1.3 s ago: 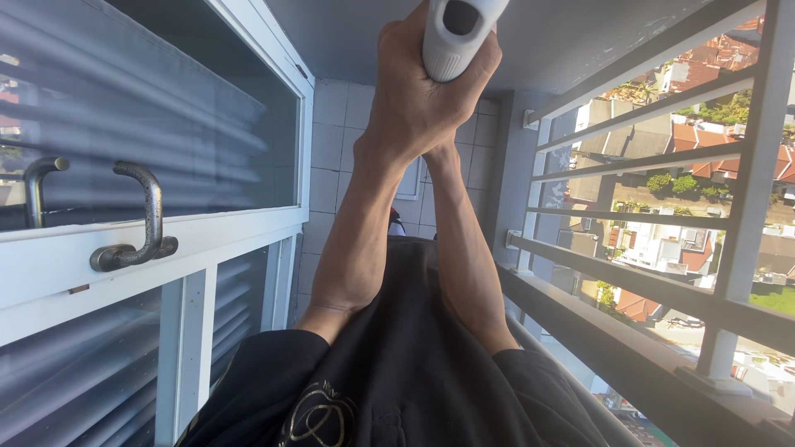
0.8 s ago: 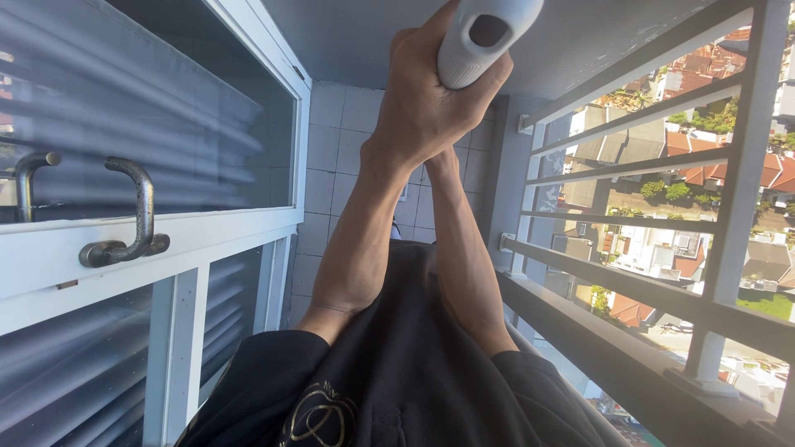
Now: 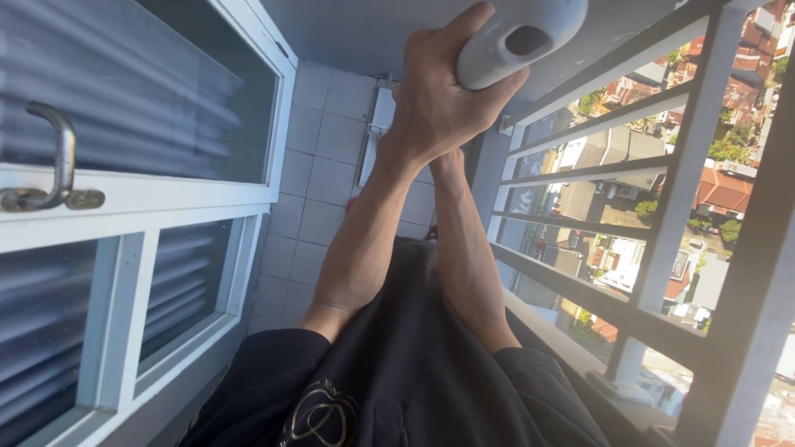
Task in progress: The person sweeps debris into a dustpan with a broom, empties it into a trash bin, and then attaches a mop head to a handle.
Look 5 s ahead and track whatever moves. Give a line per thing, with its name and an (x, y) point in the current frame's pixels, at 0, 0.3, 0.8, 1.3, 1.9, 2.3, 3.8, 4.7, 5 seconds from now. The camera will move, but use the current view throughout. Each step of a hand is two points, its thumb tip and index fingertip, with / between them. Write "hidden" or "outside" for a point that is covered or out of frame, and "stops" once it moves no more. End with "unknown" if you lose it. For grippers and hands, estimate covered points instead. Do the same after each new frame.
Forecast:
flat mop with white handle: (455, 99) (484, 105) (502, 101) (494, 100) (475, 106) (455, 103) (378, 72) (431, 97) (466, 107)
left hand: (525, 64)/(513, 41) (568, 73)/(553, 58) (586, 61)/(587, 23) (569, 60)/(560, 53) (543, 65)/(527, 81) (513, 62)/(497, 86) (403, 25)/outside (492, 60)/(466, 49) (539, 74)/(519, 47)
right hand: (407, 105)/(413, 82) (428, 107)/(435, 84) (440, 106)/(453, 82) (439, 109)/(458, 84) (437, 112)/(456, 83) (418, 102)/(448, 62) (351, 87)/(361, 69) (385, 100)/(399, 84) (410, 105)/(423, 93)

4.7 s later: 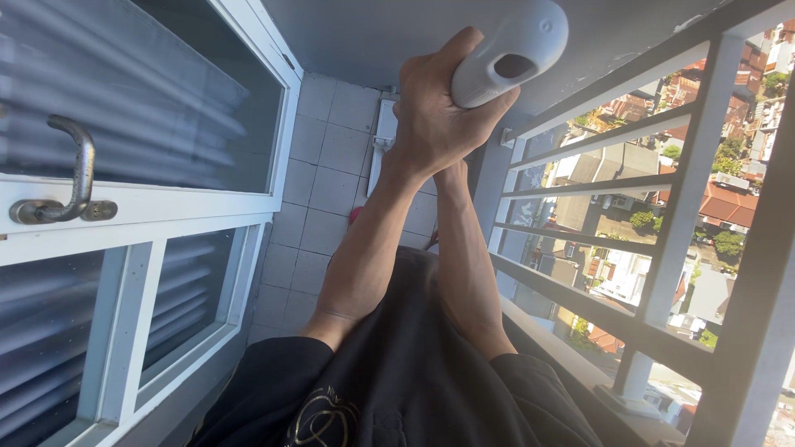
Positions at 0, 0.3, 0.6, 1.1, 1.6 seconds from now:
flat mop with white handle: (452, 112) (484, 121) (499, 124) (514, 117) (502, 110)
left hand: (518, 79)/(494, 69) (562, 93)/(544, 68) (583, 93)/(568, 87) (599, 79)/(590, 69) (579, 64)/(555, 94)
right hand: (403, 114)/(416, 98) (425, 118)/(438, 107) (451, 134)/(479, 105) (464, 121)/(481, 96) (462, 108)/(476, 85)

